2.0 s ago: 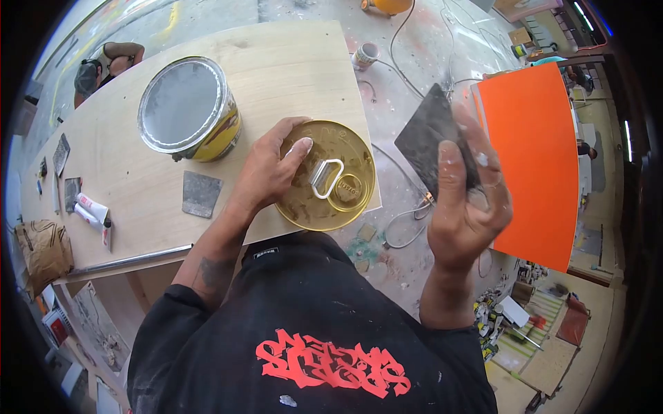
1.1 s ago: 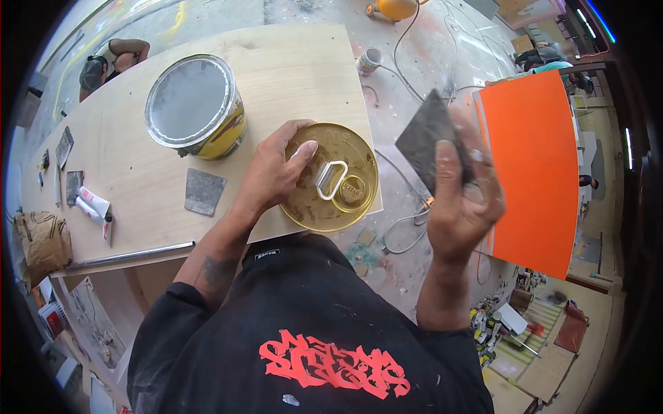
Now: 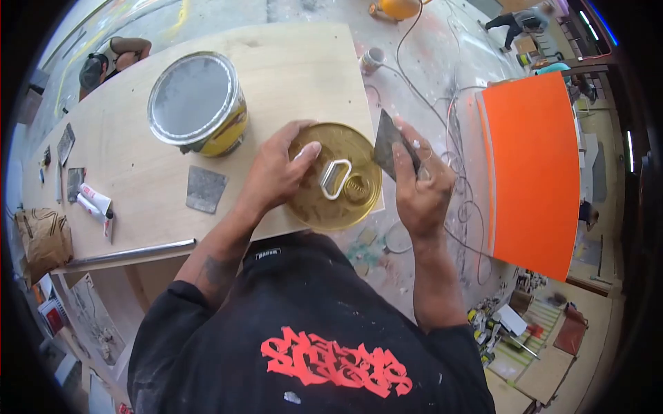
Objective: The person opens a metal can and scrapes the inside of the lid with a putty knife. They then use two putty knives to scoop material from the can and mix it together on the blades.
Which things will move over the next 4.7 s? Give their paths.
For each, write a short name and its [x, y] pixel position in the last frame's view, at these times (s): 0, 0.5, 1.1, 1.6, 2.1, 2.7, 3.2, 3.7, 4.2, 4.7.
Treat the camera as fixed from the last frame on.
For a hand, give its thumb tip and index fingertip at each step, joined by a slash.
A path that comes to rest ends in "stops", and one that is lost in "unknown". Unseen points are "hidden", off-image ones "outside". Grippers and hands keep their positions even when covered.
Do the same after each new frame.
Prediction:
dark wide putty knife: [396, 147] [399, 147] [429, 143] [426, 150] [395, 148] [413, 151] [415, 147] [398, 147] [403, 146] [411, 148]
right hand: [398, 153]/[400, 128] [404, 144]/[406, 118] [435, 149]/[444, 119] [414, 155]/[424, 129] [395, 154]/[398, 127] [428, 139]/[426, 121] [423, 150]/[428, 122] [399, 151]/[399, 129] [411, 152]/[414, 122] [425, 136]/[423, 119]

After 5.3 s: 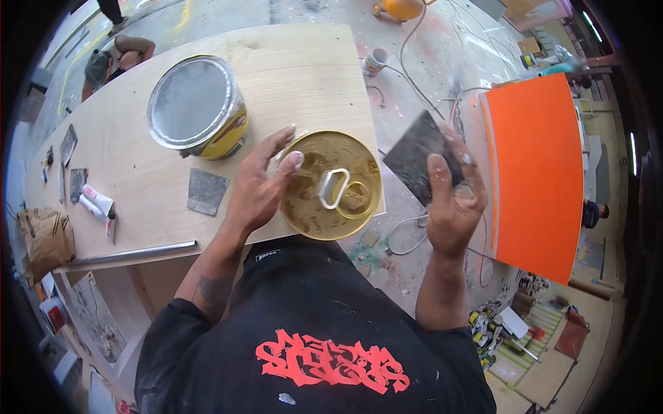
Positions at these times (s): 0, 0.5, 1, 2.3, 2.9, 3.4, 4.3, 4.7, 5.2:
dark wide putty knife: [423, 157] [386, 220] [238, 214] [279, 287] [454, 292] [479, 295] [459, 291] [440, 277] [411, 254]
gray wide putty knife: [206, 191] [203, 188] [185, 202] [197, 235] [435, 263] [485, 273] [456, 298] [439, 282] [415, 259]
left hand: [291, 154]/[287, 132] [210, 201]/[178, 187] [182, 199]/[189, 204] [190, 253]/[188, 244] [415, 265]/[418, 258] [475, 277]/[480, 251] [436, 319]/[454, 284] [427, 308]/[436, 281] [388, 274]/[402, 253]
right hand: [434, 161]/[445, 132] [395, 229]/[406, 206] [237, 208]/[241, 194] [284, 281]/[275, 265] [468, 287]/[470, 280] [493, 292]/[496, 283] [485, 275]/[491, 272] [463, 264]/[471, 252] [433, 292]/[425, 245]

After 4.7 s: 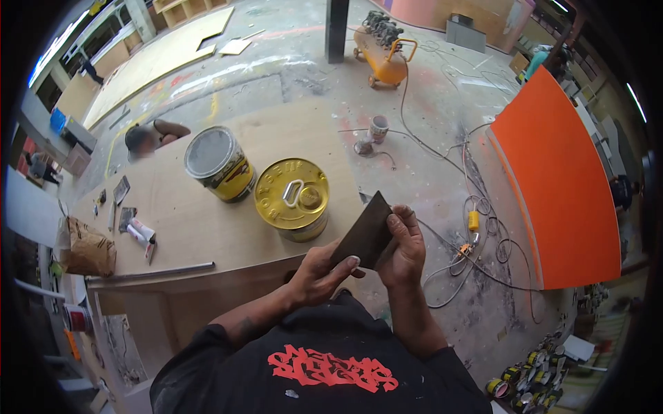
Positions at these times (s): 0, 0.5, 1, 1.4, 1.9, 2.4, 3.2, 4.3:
dark wide putty knife: [366, 233] [335, 216] [339, 170] [335, 158] [331, 157] [321, 152] [328, 159] [331, 156]
gray wide putty knife: [365, 236] [339, 221] hidden hidden hidden hidden hidden hidden
left hand: [356, 262]/[367, 240] [312, 229]/[332, 221] [302, 176]/[315, 166] [316, 143]/[325, 140] [324, 131]/[323, 148] [319, 134]/[322, 143] [316, 154]/[318, 148] [317, 155]/[325, 151]
right hand: [391, 220]/[396, 208] [354, 241]/[354, 214] [329, 180]/[336, 171] [333, 168]/[337, 168] [330, 164]/[335, 162] [322, 148]/[329, 137] [313, 123]/[357, 92] [324, 140]/[343, 121]

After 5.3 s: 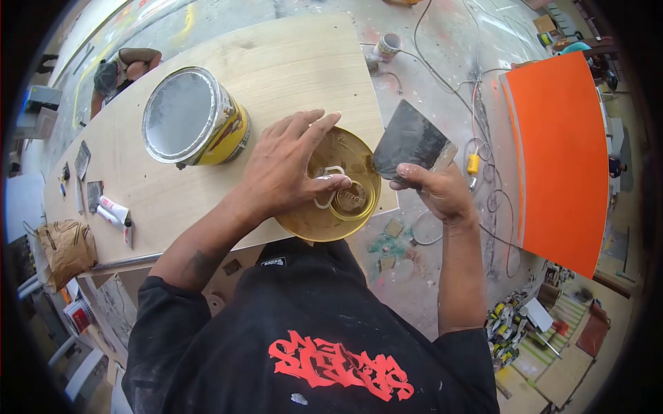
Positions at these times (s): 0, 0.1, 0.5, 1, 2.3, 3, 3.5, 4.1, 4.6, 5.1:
gold-lidded metal can with handle: [326, 185] [327, 184] [330, 181] [332, 184] [321, 184] [297, 191] [320, 184] [316, 182] [314, 187] [309, 185]
dark wide putty knife: [412, 144] [412, 144] [403, 147] [480, 124] [422, 156] [309, 177] [419, 149] [390, 242] [416, 164] [392, 152]
left hand: [343, 179]/[334, 113] [341, 182]/[337, 113] [348, 191]/[340, 111] [350, 176]/[331, 106] [286, 203]/[269, 156] [279, 241]/[264, 148] [295, 220]/[265, 170] [318, 120]/[329, 127] [268, 163]/[275, 142] [293, 139]/[306, 124]
right hand: [401, 167]/[399, 143] [403, 165]/[398, 142] [401, 166]/[390, 142] [463, 151]/[463, 129] [415, 168]/[412, 154] [308, 196]/[305, 178] [413, 156]/[400, 141] [375, 245]/[378, 220] [398, 175]/[396, 169] [380, 174]/[381, 159]

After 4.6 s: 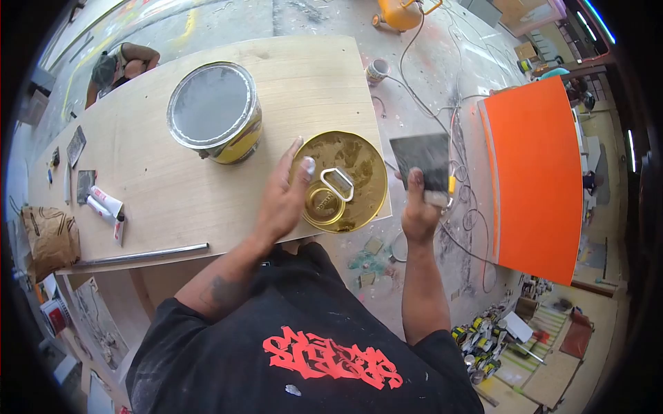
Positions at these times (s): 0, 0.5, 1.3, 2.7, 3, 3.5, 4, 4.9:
dark wide putty knife: [422, 166] [404, 155] [411, 147] [405, 147] [403, 145] [408, 147] [407, 151] [395, 133]
left hand: [303, 156]/[303, 141] [323, 139]/[331, 129] [390, 142]/[397, 128] [392, 139]/[394, 126] [396, 143]/[399, 130] [395, 140]/[395, 127] [393, 141]/[395, 128] [372, 116]/[374, 72]
right hand: [408, 174]/[404, 170] [395, 172]/[395, 160] [392, 152]/[402, 146] [548, 203]/[532, 119] [439, 135]/[461, 81] [461, 164]/[488, 95] [521, 208]/[523, 112] [393, 151]/[394, 144]

